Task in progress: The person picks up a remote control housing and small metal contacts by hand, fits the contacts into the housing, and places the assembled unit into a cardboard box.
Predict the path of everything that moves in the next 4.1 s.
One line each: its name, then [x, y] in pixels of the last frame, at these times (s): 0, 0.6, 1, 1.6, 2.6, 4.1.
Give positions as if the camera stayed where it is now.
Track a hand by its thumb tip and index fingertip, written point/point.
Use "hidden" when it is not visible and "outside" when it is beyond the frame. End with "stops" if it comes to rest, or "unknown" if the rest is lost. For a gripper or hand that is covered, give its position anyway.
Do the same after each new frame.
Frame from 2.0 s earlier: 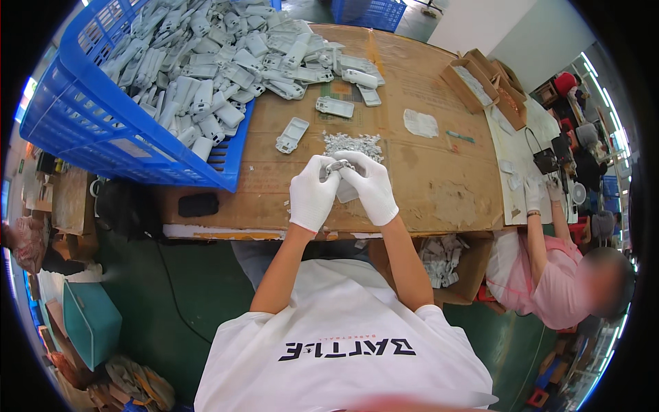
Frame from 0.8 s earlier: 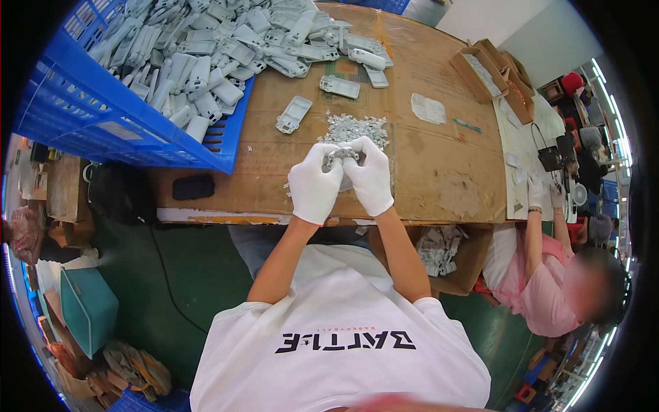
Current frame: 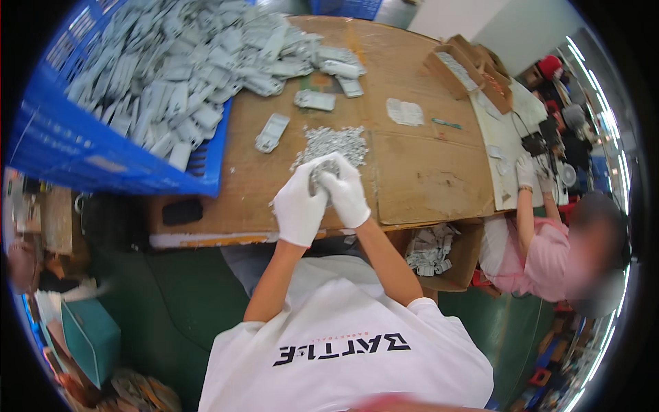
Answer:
white remote control housing: [323, 177] [354, 166] [404, 159] [497, 151] [497, 151] hidden
white remote control housing: [272, 133] [272, 133] [272, 133] [268, 138] [310, 176] [325, 181]
left hand: [324, 182]/[319, 163] [329, 178]/[325, 159] [359, 164]/[354, 146] [273, 153]/[266, 144] [312, 177]/[310, 159] [326, 188]/[315, 168]
right hand: [324, 176]/[317, 169] [337, 175]/[341, 157] [380, 182]/[389, 175] [427, 149]/[430, 143] [330, 173]/[328, 167] [329, 179]/[318, 166]

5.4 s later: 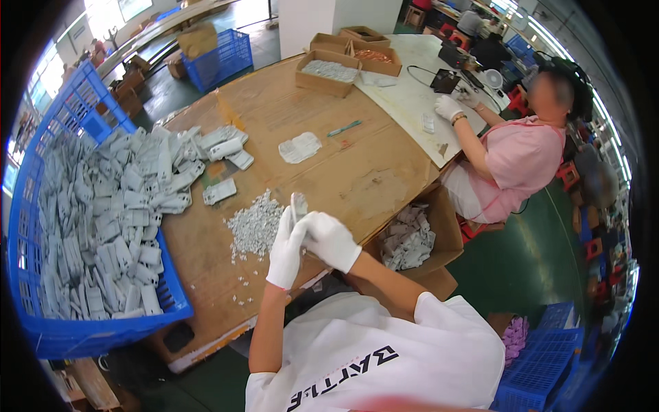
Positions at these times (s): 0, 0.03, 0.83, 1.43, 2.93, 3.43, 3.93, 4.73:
white remote control housing: [219, 191] [219, 191] [203, 214] [203, 229] [252, 254] [247, 252] [256, 253] [274, 232]
left hand: [298, 224]/[290, 208] [302, 220]/[291, 204] [195, 213]/[193, 213] [198, 226]/[192, 222] [255, 252]/[247, 241] [252, 250]/[245, 238] [263, 248]/[254, 238] [275, 233]/[265, 217]
right hand: [303, 237]/[305, 227] [308, 230]/[309, 220] [289, 212]/[287, 207] [299, 198]/[302, 196] [255, 243]/[248, 238] [256, 240]/[249, 235] [259, 242]/[256, 239] [286, 230]/[275, 211]

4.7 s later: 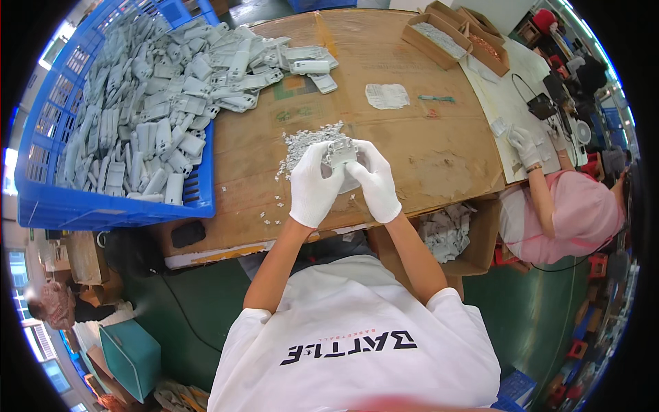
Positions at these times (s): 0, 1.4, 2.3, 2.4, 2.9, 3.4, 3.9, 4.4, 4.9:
white remote control housing: [343, 163] [497, 117] hidden hidden hidden hidden hidden hidden hidden
white remote control housing: hidden hidden hidden [245, 132] [243, 138] [273, 155] [282, 172] [302, 179] [303, 178]
left hand: [338, 164]/[335, 144] [253, 109]/[243, 96] [248, 125]/[253, 110] [253, 148]/[252, 125] [248, 149]/[243, 125] [288, 155]/[281, 143] [304, 168]/[296, 148] [313, 177]/[310, 160] [314, 177]/[309, 159]
right hand: [350, 166]/[346, 144] [376, 149]/[369, 140] [362, 153]/[364, 149] [363, 153]/[363, 148] [367, 155]/[368, 153] [293, 152]/[292, 147] [304, 157]/[303, 146] [316, 167]/[318, 162] [321, 167]/[319, 164]

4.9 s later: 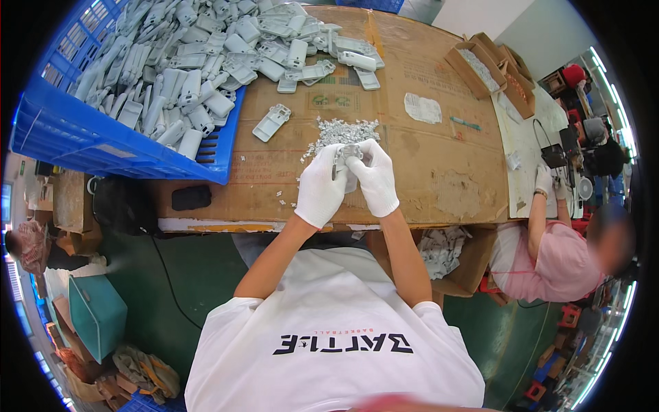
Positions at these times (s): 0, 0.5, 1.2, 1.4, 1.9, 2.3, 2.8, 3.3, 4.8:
white remote control housing: [348, 165] [346, 162] [362, 161] [383, 156] [450, 169] [511, 158] [507, 141] stops
white remote control housing: [272, 123] [272, 123] [272, 123] [272, 123] [275, 119] [288, 136] [272, 138] [280, 138] [317, 170]
left hand: [342, 168]/[343, 148] [341, 167]/[344, 147] [350, 170]/[351, 149] [368, 162]/[364, 144] [282, 135]/[279, 112] [290, 142]/[289, 137] [269, 133]/[264, 117] [279, 135]/[273, 121] [323, 175]/[309, 153]
right hand: [350, 160]/[349, 156] [346, 158]/[346, 152] [362, 164]/[368, 151] [367, 194]/[370, 180] [427, 185]/[434, 177] [494, 148]/[497, 147] [375, 114]/[372, 107] [382, 114]/[381, 109] [325, 165]/[325, 160]

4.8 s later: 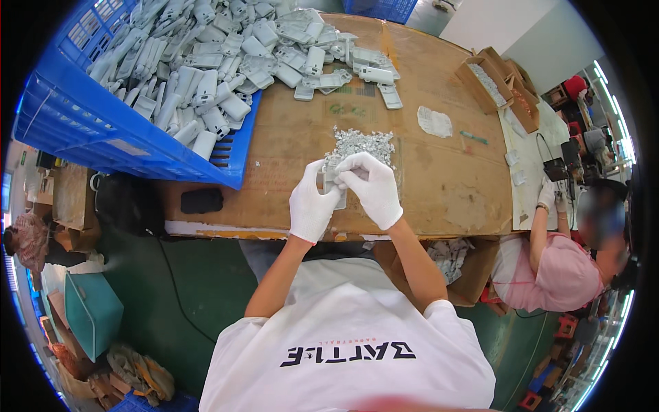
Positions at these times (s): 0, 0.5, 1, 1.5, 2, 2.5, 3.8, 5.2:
white remote control housing: [336, 180] [330, 174] [346, 178] [360, 179] [367, 181] [371, 177] [395, 176] [383, 194]
left hand: [340, 185]/[326, 162] [333, 180]/[325, 162] [347, 182]/[341, 167] [356, 182]/[348, 168] [363, 184]/[354, 169] [368, 183]/[356, 167] [382, 186]/[372, 171] [374, 203]/[368, 187]
right hand: [343, 175]/[343, 171] [337, 172]/[339, 165] [347, 172]/[342, 168] [357, 175]/[356, 172] [363, 176]/[359, 173] [364, 176]/[363, 168] [379, 177]/[378, 170] [375, 195]/[369, 187]

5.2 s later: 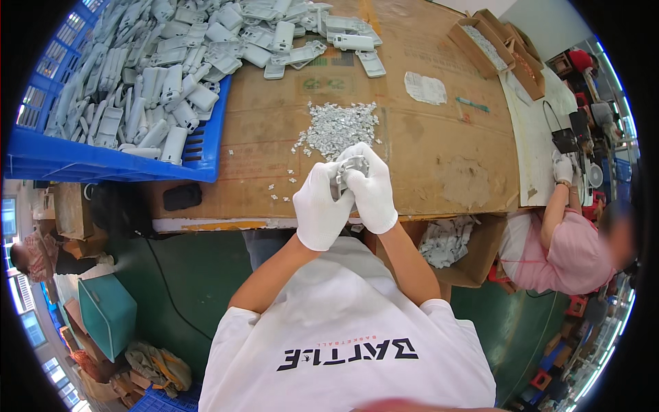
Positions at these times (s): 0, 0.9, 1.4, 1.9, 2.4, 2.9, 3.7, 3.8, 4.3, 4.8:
white remote control housing: [351, 176] [433, 141] [501, 136] [523, 146] stops
white remote control housing: [289, 58] [289, 58] [289, 58] [281, 69] [276, 120] [284, 135] [341, 168] [342, 167] [353, 168] [354, 162]
left hand: [352, 184]/[341, 167] [414, 140]/[417, 131] [337, 84]/[336, 69] [289, 76]/[289, 78] [271, 123]/[259, 124] [279, 136]/[277, 120] [341, 164]/[340, 148] [341, 163]/[343, 148] [347, 164]/[351, 149] [346, 163]/[350, 145]
right hand: [351, 175]/[344, 167] [412, 178]/[417, 167] [488, 146]/[490, 142] [392, 132]/[394, 124] [382, 146]/[377, 142] [387, 142]/[388, 140] [349, 159]/[349, 154] [350, 158]/[351, 152] stops

